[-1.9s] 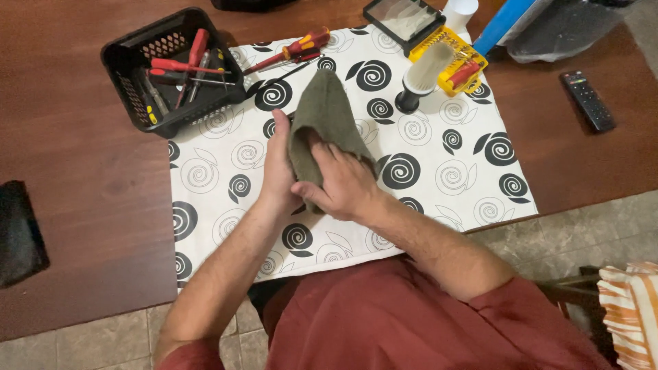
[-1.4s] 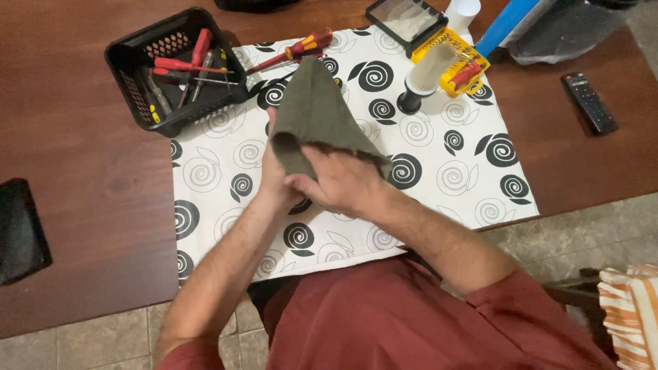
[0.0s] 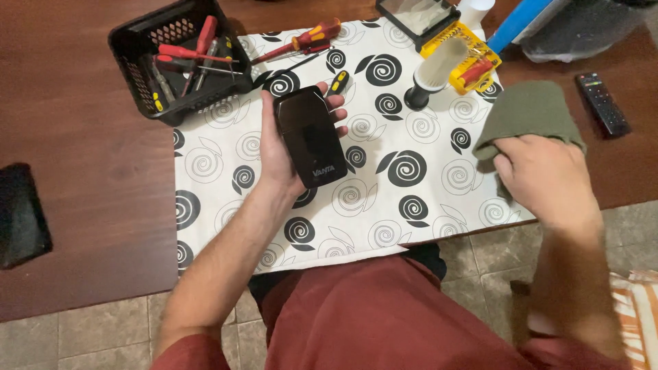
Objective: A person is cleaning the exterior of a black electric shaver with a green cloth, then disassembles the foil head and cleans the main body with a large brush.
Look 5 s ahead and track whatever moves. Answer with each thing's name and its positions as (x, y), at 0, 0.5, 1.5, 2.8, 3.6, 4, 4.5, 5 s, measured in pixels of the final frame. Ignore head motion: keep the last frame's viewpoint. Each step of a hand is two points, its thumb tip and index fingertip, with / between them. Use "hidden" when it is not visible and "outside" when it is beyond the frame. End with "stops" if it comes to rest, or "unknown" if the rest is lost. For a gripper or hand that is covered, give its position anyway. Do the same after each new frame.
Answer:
green cloth: (529, 115) (494, 164) stops
black electric shaver body: (313, 145) (323, 150) (345, 131) (363, 147) (359, 144) (360, 151) (369, 148) (367, 160)
black shaver cap: (300, 104) (313, 109) (321, 100) (327, 143) (323, 143) (324, 149) (300, 129) (303, 128)
shaver foil head: hidden hidden hidden hidden hidden hidden (335, 149) (334, 164)
left hand: (263, 91)/(327, 86) (272, 94)/(335, 88) (296, 97)/(324, 76) (331, 172)/(334, 115) (332, 174)/(331, 118) (333, 179)/(331, 126) (317, 162)/(305, 101) (314, 163)/(300, 98)
right hand: (505, 157)/(508, 158) (411, 167)/(407, 145) (334, 170)/(351, 94) (361, 177)/(342, 119) (350, 172)/(345, 123) (352, 179)/(341, 131) (362, 179)/(344, 128) (364, 188)/(341, 139)

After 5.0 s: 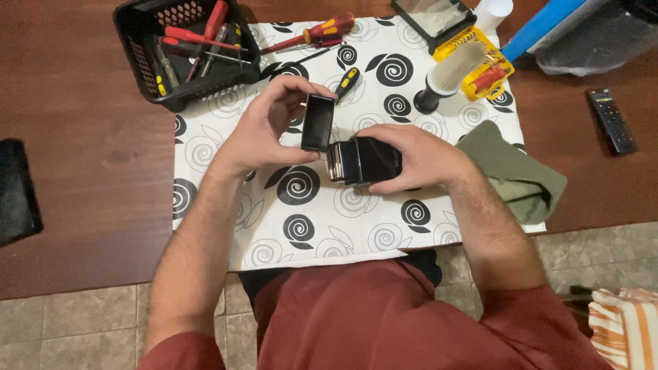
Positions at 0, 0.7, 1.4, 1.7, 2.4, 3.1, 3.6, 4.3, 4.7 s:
black electric shaver body: (376, 160) (375, 166) (374, 166) (380, 141) (358, 137) (342, 138) (339, 135) (344, 145) (344, 143)
black shaver cap: (318, 123) (327, 125) (274, 113) (254, 111) stops
shaver foil head: (342, 161) (343, 170) (339, 168) (353, 126) (349, 97) (353, 107) (359, 114) (367, 129) (369, 126)
left hand: (324, 160)/(316, 92) (337, 163)/(320, 96) (274, 138)/(279, 79) (263, 139)/(249, 81) (354, 124)/(347, 102) (344, 133)/(347, 107) (349, 148)/(347, 108) (357, 161)/(349, 117) (357, 158)/(351, 115)
right hand: (372, 188)/(351, 137) (369, 195)/(350, 145) (370, 196)/(349, 146) (371, 171)/(367, 110) (364, 135)/(355, 111) (341, 155)/(360, 127) (365, 155)/(376, 90) (361, 156)/(365, 113) (365, 154)/(364, 110)

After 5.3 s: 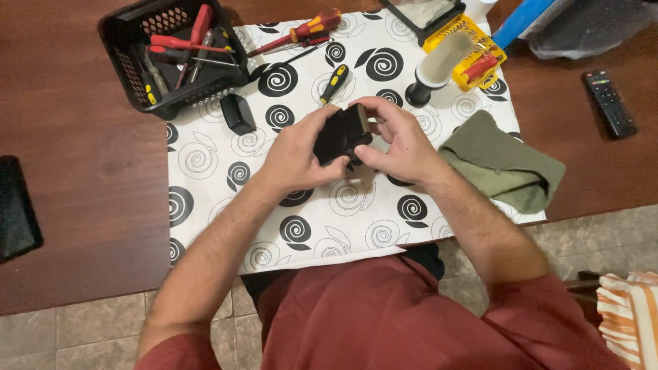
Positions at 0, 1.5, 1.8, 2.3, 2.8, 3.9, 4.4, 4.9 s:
black electric shaver body: (334, 141) (344, 165) (345, 166) (334, 157) (341, 142) (350, 152) (346, 141) (335, 151)
shaver foil head: (358, 122) (372, 163) (373, 165) (357, 124) (355, 105) (357, 113) (363, 107) (373, 144)
left hand: (349, 157)/(338, 111) (355, 190)/(362, 134) (353, 192)/(363, 137) (339, 168)/(357, 125) (326, 110)/(354, 110) (357, 155)/(348, 125) (365, 171)/(349, 116) (346, 185)/(349, 122)
right hand: (356, 148)/(350, 106) (371, 202)/(370, 143) (372, 205)/(371, 144) (365, 187)/(357, 117) (351, 152)/(352, 102) (362, 133)/(356, 100) (366, 130)/(359, 96) (365, 172)/(359, 117)

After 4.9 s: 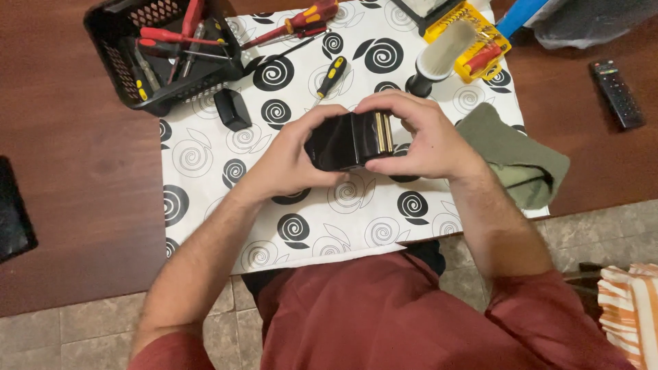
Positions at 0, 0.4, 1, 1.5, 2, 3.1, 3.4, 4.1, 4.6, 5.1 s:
black electric shaver body: (334, 143) (334, 142) (335, 140) (340, 133) (344, 146) (331, 136) (334, 139) (343, 163) (346, 169) (343, 147)
shaver foil head: (373, 135) (373, 130) (374, 129) (377, 120) (368, 135) (364, 125) (366, 131) (376, 164) (379, 173) (371, 142)
left hand: (346, 178)/(349, 113) (347, 175)/(349, 115) (348, 170)/(347, 106) (343, 139)/(351, 105) (345, 155)/(355, 131) (348, 158)/(334, 109) (355, 161)/(335, 109) (360, 186)/(353, 132) (359, 195)/(360, 138) (355, 176)/(343, 120)
right hand: (366, 164)/(359, 107) (368, 158)/(362, 109) (373, 158)/(362, 102) (365, 138)/(362, 106) (357, 149)/(348, 126) (356, 158)/(354, 107) (364, 126)/(360, 108) (359, 201)/(372, 138) (369, 218)/(378, 147) (357, 172)/(357, 112)

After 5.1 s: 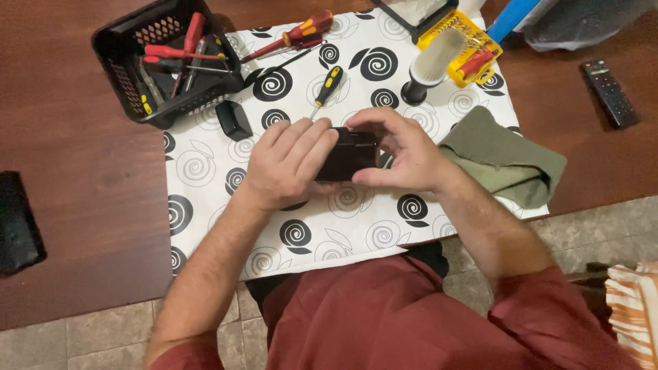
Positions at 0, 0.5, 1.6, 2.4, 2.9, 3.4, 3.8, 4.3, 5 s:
shaver foil head: (367, 150) (372, 156) (371, 151) (357, 125) (360, 126) (363, 128) (360, 120) (364, 122) (369, 139)
left hand: (352, 183)/(338, 130) (346, 175)/(344, 143) (344, 157)/(343, 152) (352, 162)/(345, 130) (354, 160)/(354, 133) (353, 164)/(356, 135) (361, 158)/(347, 129) (361, 161)/(346, 128) (359, 178)/(341, 125)
right hand: (354, 180)/(352, 122) (353, 175)/(358, 152) (356, 168)/(373, 127) (360, 146)/(352, 119) (367, 138)/(355, 119) (359, 157)/(349, 117) (361, 141)/(356, 109) (366, 147)/(360, 110) (361, 171)/(362, 114)

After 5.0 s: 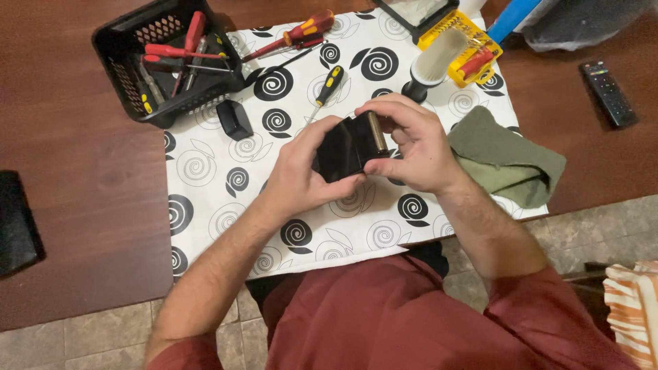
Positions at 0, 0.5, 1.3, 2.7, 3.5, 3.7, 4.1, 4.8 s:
black electric shaver body: (338, 151) (336, 148) (317, 126) (308, 129) (299, 130) (302, 134) (301, 130) (301, 124)
shaver foil head: (370, 136) (394, 121) (367, 109) (378, 107) (375, 112) (363, 149) (357, 159) (354, 159)
left hand: (360, 175)/(342, 121) (351, 177)/(335, 121) (330, 146)/(324, 106) (310, 138)/(314, 104) (273, 147)/(324, 132) (279, 152)/(328, 120) (302, 157)/(318, 99) (308, 146)/(310, 90)
right hand: (363, 167)/(363, 111) (391, 155)/(381, 97) (370, 112)/(355, 92) (407, 82)/(348, 100) (401, 103)/(354, 91) (362, 184)/(350, 111) (348, 192)/(335, 116) (346, 187)/(332, 114)

